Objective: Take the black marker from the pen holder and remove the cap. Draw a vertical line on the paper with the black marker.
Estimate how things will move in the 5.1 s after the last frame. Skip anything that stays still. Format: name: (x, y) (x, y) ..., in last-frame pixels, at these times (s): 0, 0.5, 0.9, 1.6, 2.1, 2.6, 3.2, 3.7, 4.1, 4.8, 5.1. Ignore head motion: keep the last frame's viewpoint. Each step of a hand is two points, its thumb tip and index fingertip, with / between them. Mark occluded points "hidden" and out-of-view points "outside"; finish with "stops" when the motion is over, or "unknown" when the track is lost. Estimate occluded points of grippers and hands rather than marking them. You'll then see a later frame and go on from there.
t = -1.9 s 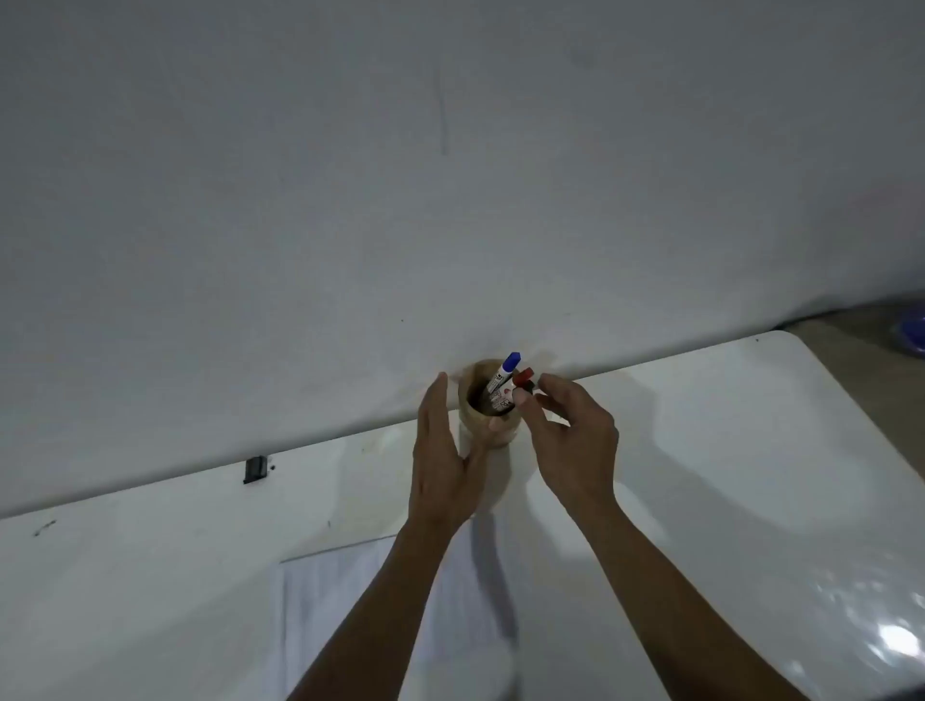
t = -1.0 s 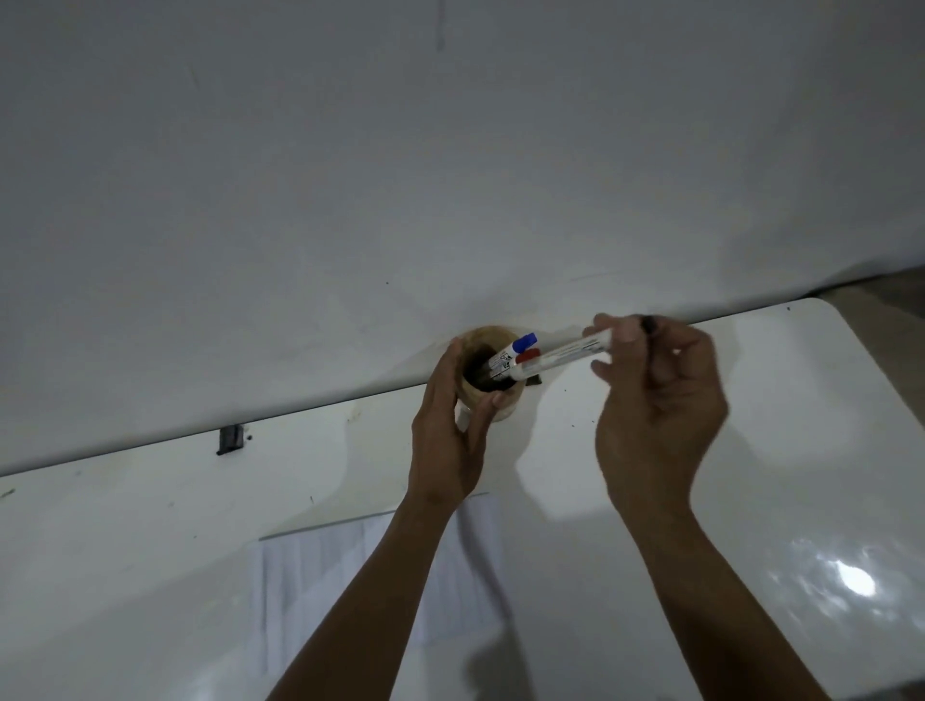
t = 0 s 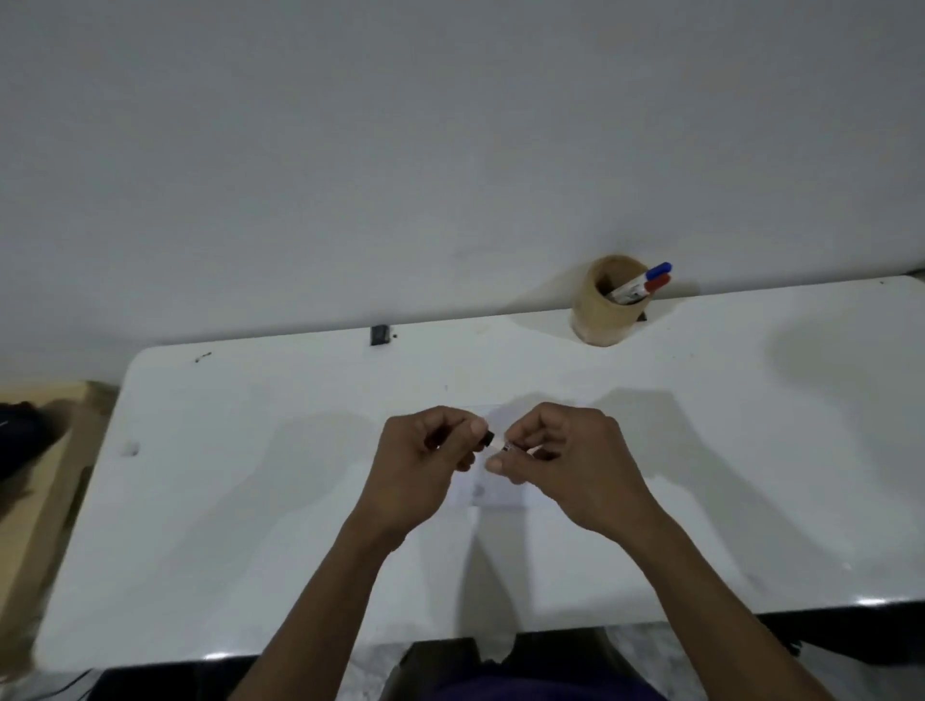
black marker: (504, 447) (441, 484) (453, 441) (497, 417) (475, 429) (454, 411) (451, 412) (452, 415) (454, 412) (466, 386) (475, 377)
black marker cap: (484, 438) (366, 506) (341, 485) (337, 409) (335, 409) (335, 409) (335, 409) (335, 409) (335, 409) (337, 408) (342, 394)
left hand: (477, 425)/(485, 436) (374, 512)/(380, 509) (344, 489)/(348, 498) (340, 414)/(328, 400) (400, 474)/(396, 439) (402, 474)/(397, 441) (401, 473)/(395, 441) (403, 474)/(397, 439) (402, 473)/(396, 439) (340, 410)/(335, 387) (334, 397)/(341, 402)
right hand: (489, 467)/(512, 452) (409, 484)/(410, 484) (433, 436)/(429, 439) (475, 409)/(475, 416) (438, 433)/(446, 425) (418, 413)/(431, 417) (416, 411)/(430, 417) (416, 416)/(430, 421) (416, 415)/(432, 419) (429, 394)/(446, 380) (449, 377)/(452, 377)

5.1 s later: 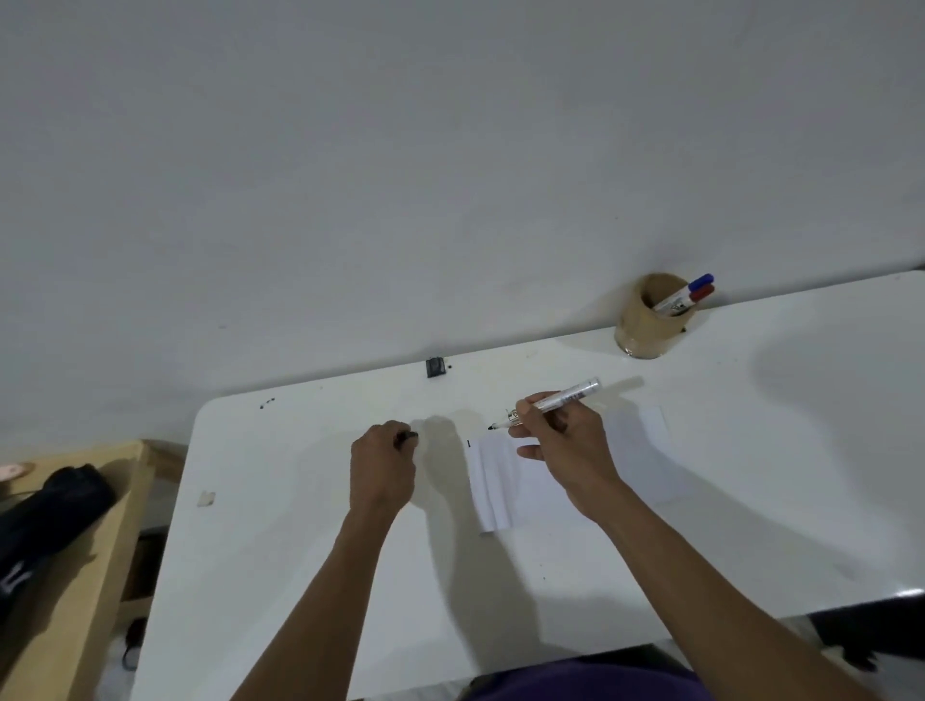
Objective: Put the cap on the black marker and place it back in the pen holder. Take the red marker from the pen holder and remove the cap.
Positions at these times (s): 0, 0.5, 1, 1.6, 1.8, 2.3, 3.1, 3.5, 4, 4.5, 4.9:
black marker: (546, 405) (527, 402) (543, 429) (630, 388) (667, 367) (681, 341) (666, 303) (659, 309) (667, 310) stops
black marker cap: (409, 437) (441, 434) (454, 459) (560, 406) (604, 378) (675, 319) (698, 279) (694, 286) (689, 296) stops
red marker: (687, 302) (687, 302) (687, 302) (687, 302) (687, 302) (687, 302) (687, 302) (687, 302) (676, 315) (710, 295) (844, 309)
red marker cap: (702, 292) (702, 292) (702, 292) (702, 292) (702, 292) (702, 292) (702, 292) (702, 292) (694, 311) (741, 281) (685, 348)
left hand: (404, 440)/(409, 444) (441, 444)/(443, 430) (454, 467)/(456, 453) (559, 415)/(564, 402) (599, 385)/(610, 375) (684, 327)/(676, 314) (704, 324)/(686, 267) (693, 332)/(666, 282) (688, 332)/(679, 288) (692, 336)/(674, 283) (669, 353)/(613, 305)
right hand: (522, 407)/(524, 407) (514, 391)/(510, 401) (525, 421)/(521, 428) (613, 381)/(608, 386) (654, 359)/(657, 360) (688, 350)/(680, 326) (687, 279)/(695, 271) (681, 284)/(685, 280) (680, 306)/(697, 312) (731, 275)/(737, 281) (855, 237)/(860, 238)

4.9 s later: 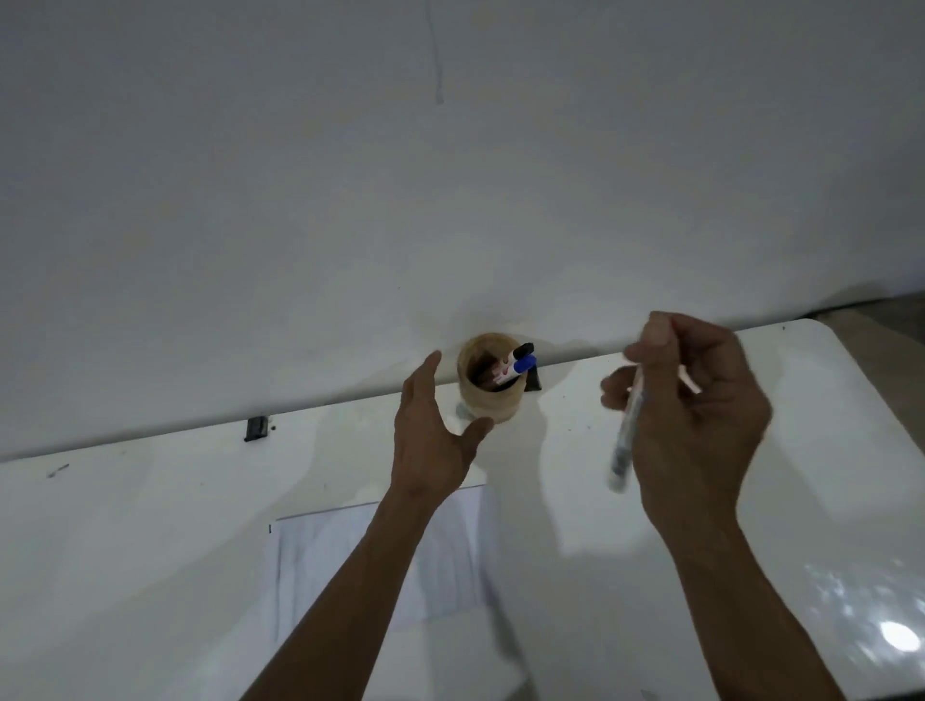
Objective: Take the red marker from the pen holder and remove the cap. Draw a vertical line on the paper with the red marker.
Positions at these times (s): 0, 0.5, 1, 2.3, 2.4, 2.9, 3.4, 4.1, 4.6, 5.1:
red marker: (629, 426) (374, 573) (242, 607) (346, 503) (347, 505) (331, 542) (323, 518) stops
red marker cap: (479, 436) (367, 557) (194, 610) hidden hidden (232, 492) stops
left hand: (493, 420)/(438, 356) (340, 560)/(350, 565) (161, 625)/(170, 620) (229, 499)/(225, 505) (231, 500)/(227, 496) (247, 604)/(250, 556) (262, 608)/(269, 557) stops
right hand: (655, 326)/(657, 331) (338, 593)/(365, 580) (232, 617)/(262, 588) (321, 501)/(324, 508) (322, 502)/(325, 510) (284, 544)/(297, 536) (285, 524)/(300, 526) stops

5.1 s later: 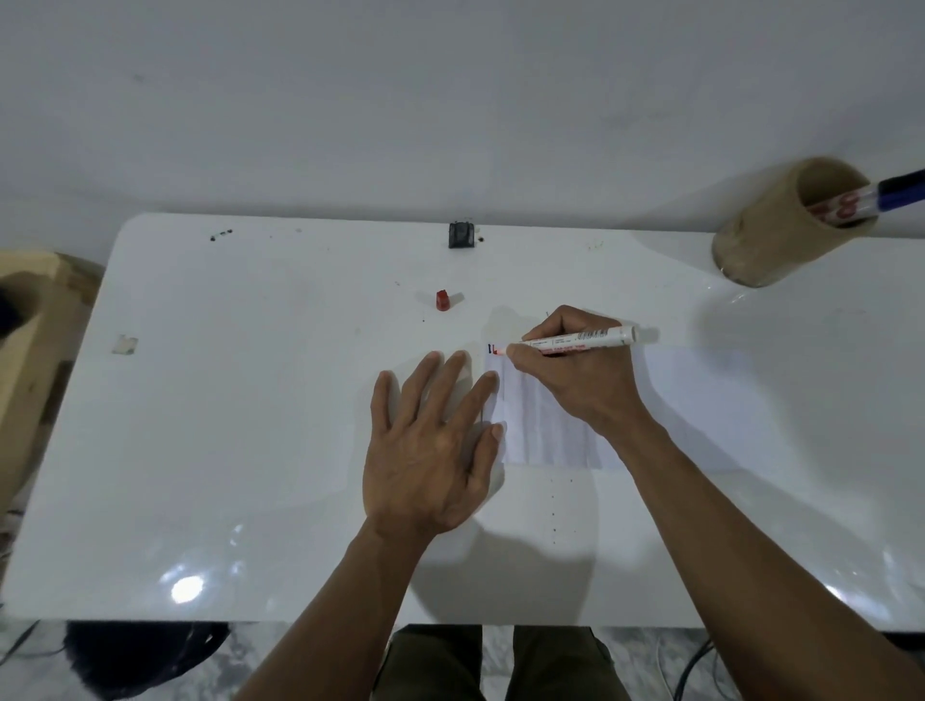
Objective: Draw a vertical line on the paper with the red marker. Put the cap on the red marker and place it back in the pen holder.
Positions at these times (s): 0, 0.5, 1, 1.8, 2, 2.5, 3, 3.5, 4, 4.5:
red marker: (568, 343) (638, 321) (652, 292) (623, 343) (610, 373) (652, 404) (890, 311) outside (854, 183) (854, 201)
red marker cap: (442, 299) (442, 299) (447, 308) (485, 370) (481, 407) (528, 393) outside outside hidden hidden
left hand: (490, 427)/(483, 376) (471, 396)/(454, 351) (446, 310)/(442, 309) (490, 381)/(500, 358) (484, 412)/(498, 401) (529, 405)/(535, 399) (759, 291)/(728, 245) (890, 248)/(800, 156) (900, 232)/(884, 151) (888, 235)/(843, 161)
right hand: (511, 348)/(531, 354) (581, 318)/(593, 305) (641, 278)/(630, 287) (628, 323)/(616, 332) (611, 361)/(600, 368) (668, 422)/(696, 407) (882, 287)/outside outside (898, 153)/(906, 154) outside

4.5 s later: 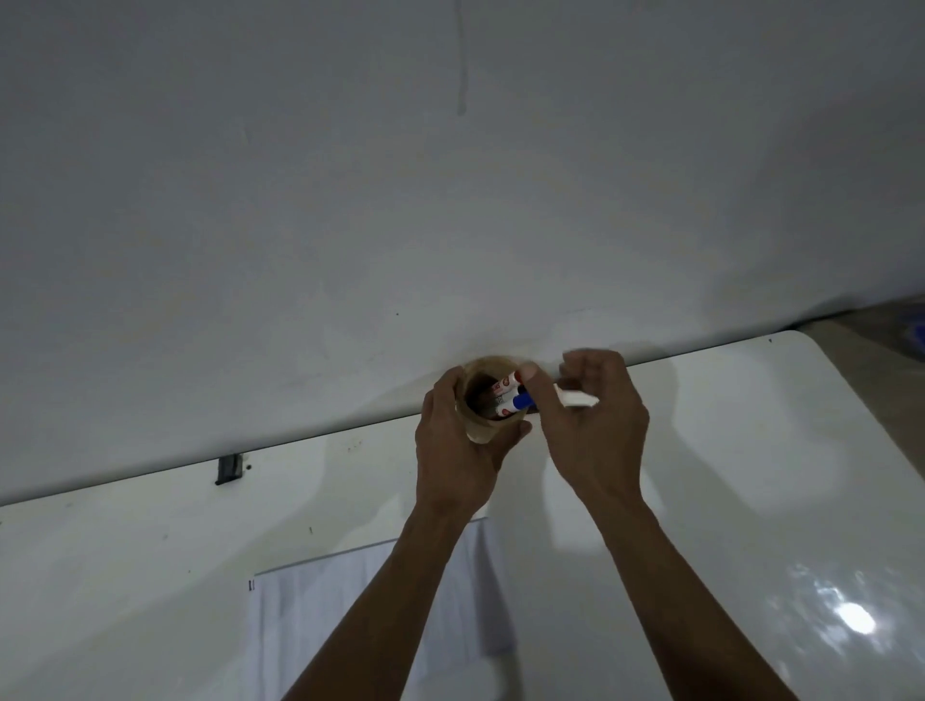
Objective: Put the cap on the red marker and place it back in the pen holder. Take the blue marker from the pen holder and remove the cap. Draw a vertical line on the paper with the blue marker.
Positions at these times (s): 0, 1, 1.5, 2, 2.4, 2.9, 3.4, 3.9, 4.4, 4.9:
blue marker: (507, 406) (641, 433) (365, 620) outside outside (327, 596) (351, 553) (353, 606) (303, 579) (313, 572)
blue marker cap: (523, 400) (704, 369) (343, 621) outside outside (149, 625) (190, 566) stops
left hand: (529, 422)/(482, 368) (495, 453)/(430, 386) (322, 602)/(338, 606) outside outside (157, 618)/(155, 627) (199, 567)/(193, 569) (233, 673)/(225, 622) (243, 675)/(242, 621) (246, 670)/(242, 617)
right hand: (528, 371)/(559, 365) (687, 364)/(692, 367) (320, 647)/(361, 621) outside outside (308, 588)/(306, 595) (330, 549)/(329, 556) (303, 615)/(321, 609) (252, 589)/(272, 594) (262, 581)/(292, 580)

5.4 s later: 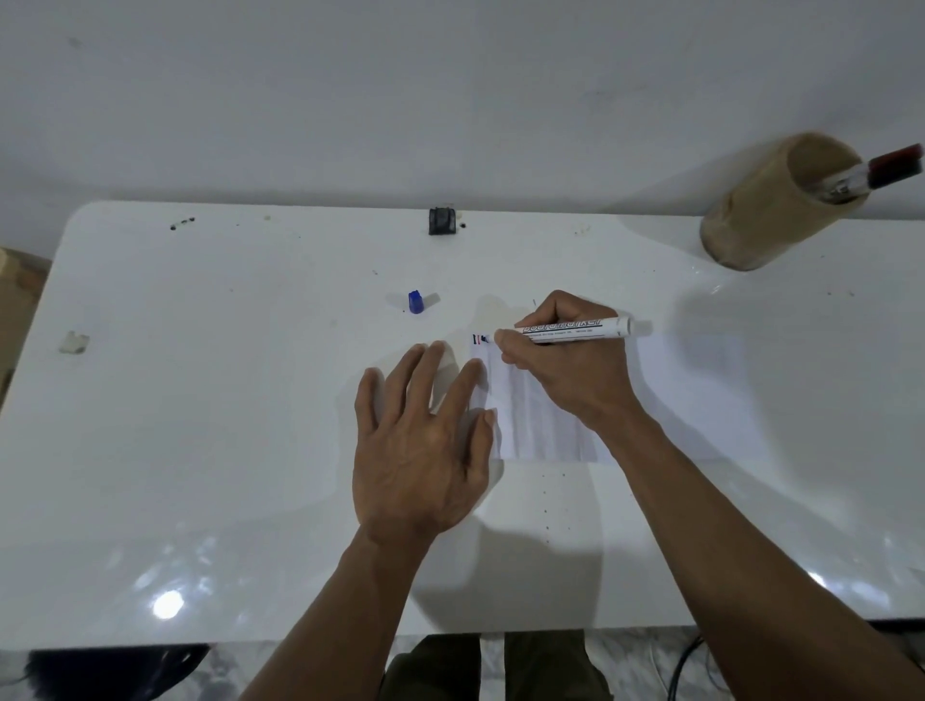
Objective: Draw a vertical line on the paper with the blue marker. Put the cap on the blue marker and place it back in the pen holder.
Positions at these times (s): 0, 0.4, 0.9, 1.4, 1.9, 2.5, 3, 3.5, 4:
blue marker: (559, 332) (561, 333) (602, 311) (671, 331) (652, 279) (663, 394) (647, 454) (698, 472) (854, 337)
blue marker cap: (416, 302) (416, 302) (416, 302) (416, 302) (450, 291) (474, 416) (472, 461) (536, 436) (826, 285)
left hand: (479, 414)/(462, 366) (481, 414)/(463, 366) (481, 411)/(463, 360) (429, 301)/(411, 259) (441, 293)/(449, 297) (465, 424)/(479, 412) (464, 468)/(485, 460) (521, 435)/(548, 438) (862, 296)/(858, 287)
right hand: (502, 331)/(527, 342) (501, 336)/(528, 345) (532, 311)/(562, 304) (606, 323)/(648, 312) (627, 261)/(622, 265) (637, 366)/(620, 375) (605, 435)/(600, 438) (760, 509)/(764, 475) (813, 381)/(851, 330)

